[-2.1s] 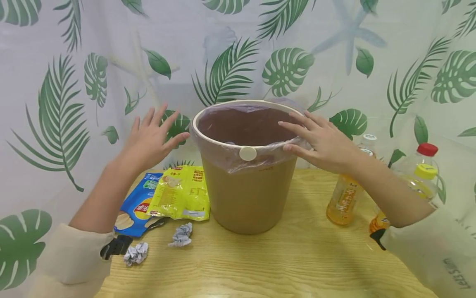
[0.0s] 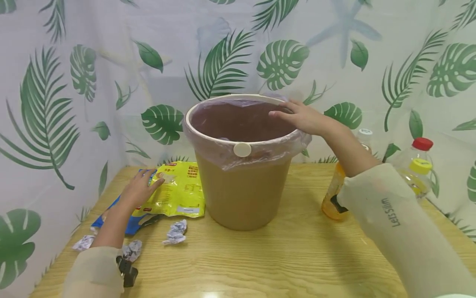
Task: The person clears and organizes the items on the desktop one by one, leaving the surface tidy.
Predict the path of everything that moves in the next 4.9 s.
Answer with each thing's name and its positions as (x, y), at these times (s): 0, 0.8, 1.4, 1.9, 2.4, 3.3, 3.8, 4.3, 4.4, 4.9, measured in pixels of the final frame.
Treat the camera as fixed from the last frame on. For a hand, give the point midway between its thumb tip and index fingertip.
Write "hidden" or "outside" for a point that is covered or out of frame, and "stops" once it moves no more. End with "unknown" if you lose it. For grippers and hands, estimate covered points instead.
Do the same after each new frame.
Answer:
yellow chip bag: (176, 190) (176, 190) (176, 190) (178, 192) (177, 192) (177, 195) (174, 194) (171, 199) (170, 199) (175, 205)
left hand: (174, 172) (168, 182) (168, 185) (168, 187) (166, 187) (169, 186) (164, 180) (162, 185) (162, 185) (166, 187)

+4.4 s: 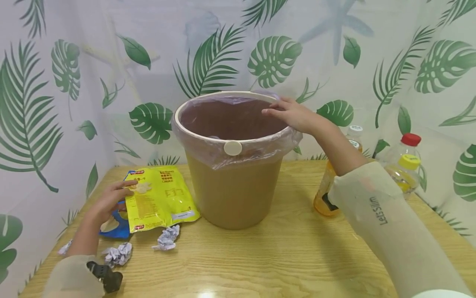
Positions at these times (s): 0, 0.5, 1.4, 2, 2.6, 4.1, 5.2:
yellow chip bag: (160, 198) (165, 204) (144, 184) (148, 191) (151, 194) (132, 155) (126, 141)
left hand: (152, 183) (156, 185) (140, 181) (144, 186) (147, 187) (132, 157) (129, 145)

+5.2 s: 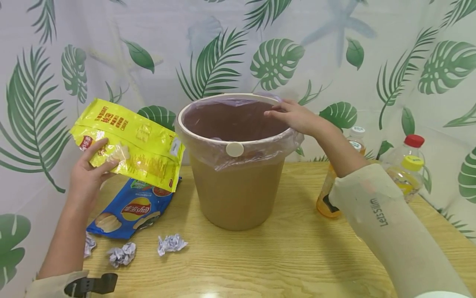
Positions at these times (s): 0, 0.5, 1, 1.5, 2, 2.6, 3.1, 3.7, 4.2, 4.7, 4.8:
yellow chip bag: (129, 145) (118, 132) (110, 118) (108, 99) (125, 88) (156, 89) (174, 99) (192, 112) (205, 115) (215, 135) (215, 135)
left hand: (132, 149) (120, 138) (106, 126) (103, 110) (118, 99) (151, 97) (170, 102) (184, 106) (186, 108) (181, 116) (178, 118)

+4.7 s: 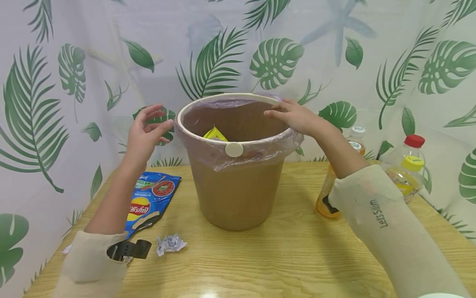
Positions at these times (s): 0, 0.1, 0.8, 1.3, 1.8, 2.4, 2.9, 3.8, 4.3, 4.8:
blue Lay's chip bag: (145, 202) (145, 202) (145, 202) (145, 202) (145, 202) (145, 202) (141, 207) (141, 204) (140, 205) (135, 203)
left hand: (181, 116) (177, 118) (142, 147) (130, 170) (127, 183) (129, 195) (131, 203) (131, 204) (132, 207) (150, 202)

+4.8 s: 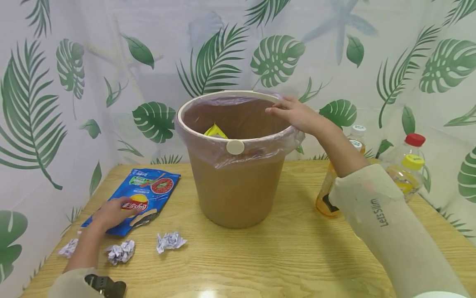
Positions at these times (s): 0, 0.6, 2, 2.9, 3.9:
blue Lay's chip bag: (137, 201) hidden (146, 201) (152, 197) (144, 180)

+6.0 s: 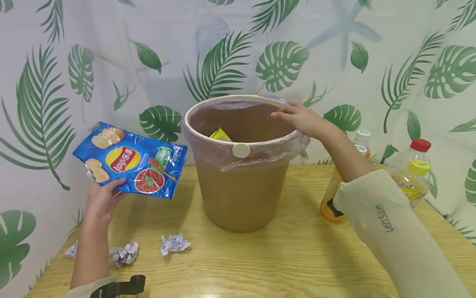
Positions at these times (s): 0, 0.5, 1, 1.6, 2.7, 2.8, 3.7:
blue Lay's chip bag: (131, 161) (129, 153) (124, 145) (115, 132) (111, 115) (114, 114) (142, 104)
left hand: (136, 168) (134, 161) (130, 153) (121, 141) (115, 125) unknown

